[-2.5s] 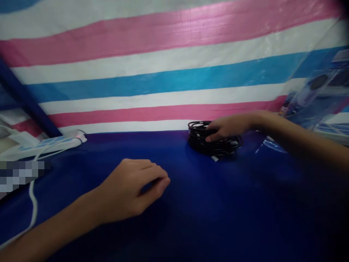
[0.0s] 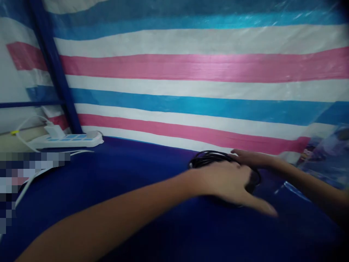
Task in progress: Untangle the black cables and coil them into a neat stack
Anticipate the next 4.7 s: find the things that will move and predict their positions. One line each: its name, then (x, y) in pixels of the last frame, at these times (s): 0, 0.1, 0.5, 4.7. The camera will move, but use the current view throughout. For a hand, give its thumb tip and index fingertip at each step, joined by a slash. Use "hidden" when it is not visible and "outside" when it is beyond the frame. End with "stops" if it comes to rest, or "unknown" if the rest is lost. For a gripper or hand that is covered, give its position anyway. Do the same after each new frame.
bunch of tangled black cables: (224, 166) (224, 173) (208, 133) (137, 166)
left hand: (277, 207)/(254, 184) (271, 222)/(261, 185) (211, 139)/(206, 123) (292, 59)/(281, 101)

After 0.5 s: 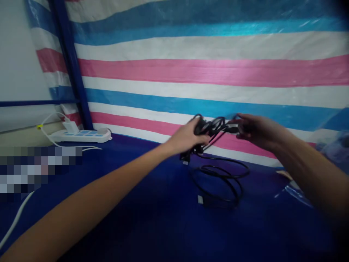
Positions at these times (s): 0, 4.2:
bunch of tangled black cables: (210, 133) (145, 159)
left hand: (213, 139)/(209, 125) (277, 75)/(269, 107)

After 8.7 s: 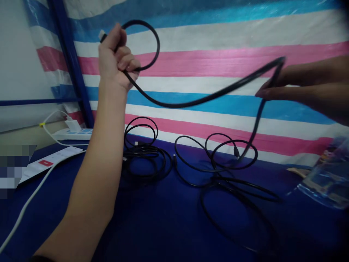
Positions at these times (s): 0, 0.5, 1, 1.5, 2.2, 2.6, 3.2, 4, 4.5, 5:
black HDMI cable: (177, 104) (199, 139) (221, 115) (233, 116) (240, 92) (235, 92) (202, 69) (241, 109) (245, 92) (272, 43)
left hand: (118, 23)/(127, 32) (195, 109)/(187, 107) (227, 75)/(215, 95) (254, 72)/(225, 82) (228, 82)/(224, 83) (220, 57)/(198, 65) (183, 23)/(155, 51) (250, 135)/(222, 133) (229, 157)/(217, 157) (251, 81)/(287, 117)
right hand: (255, 96)/(262, 96) (223, 111)/(220, 117) (243, 90)/(234, 84) (251, 71)/(247, 84) (259, 64)/(264, 60) (245, 77)/(238, 80) (221, 142)/(220, 141) (250, 65)/(230, 84) (266, 42)/(275, 66) outside/(332, 41)

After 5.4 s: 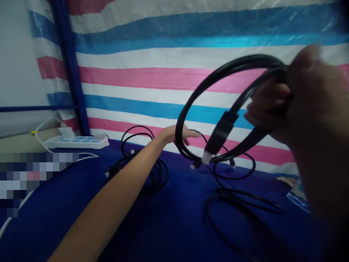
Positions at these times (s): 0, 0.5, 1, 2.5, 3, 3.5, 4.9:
black HDMI cable: (232, 109) (222, 126) (226, 102) (236, 107) (242, 138) (236, 182) (238, 184)
black HDMI cable: (240, 200) (240, 200) (240, 200) (240, 200) (240, 200) (191, 225) (226, 83)
left hand: (201, 134)/(193, 137) (240, 88)/(218, 105) (220, 91)/(199, 99) (204, 67)/(206, 94) (305, 253)/(293, 212) outside (189, 68)/(193, 85)
right hand: (294, 47)/(291, 96) (221, 96)/(238, 106) (233, 94)/(235, 100) (275, 59)/(264, 89) (241, 138)/(247, 143) (231, 183)/(232, 185) (244, 66)/(223, 71)

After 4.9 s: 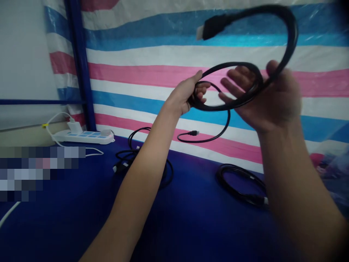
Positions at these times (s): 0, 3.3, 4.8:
black HDMI cable: (240, 84) (198, 102) (173, 48)
left hand: (201, 68)/(204, 85) outside/(178, 14) (200, 24)/(205, 37)
right hand: (262, 66)/(239, 71) (207, 109)/(211, 119) (240, 127)/(236, 115)

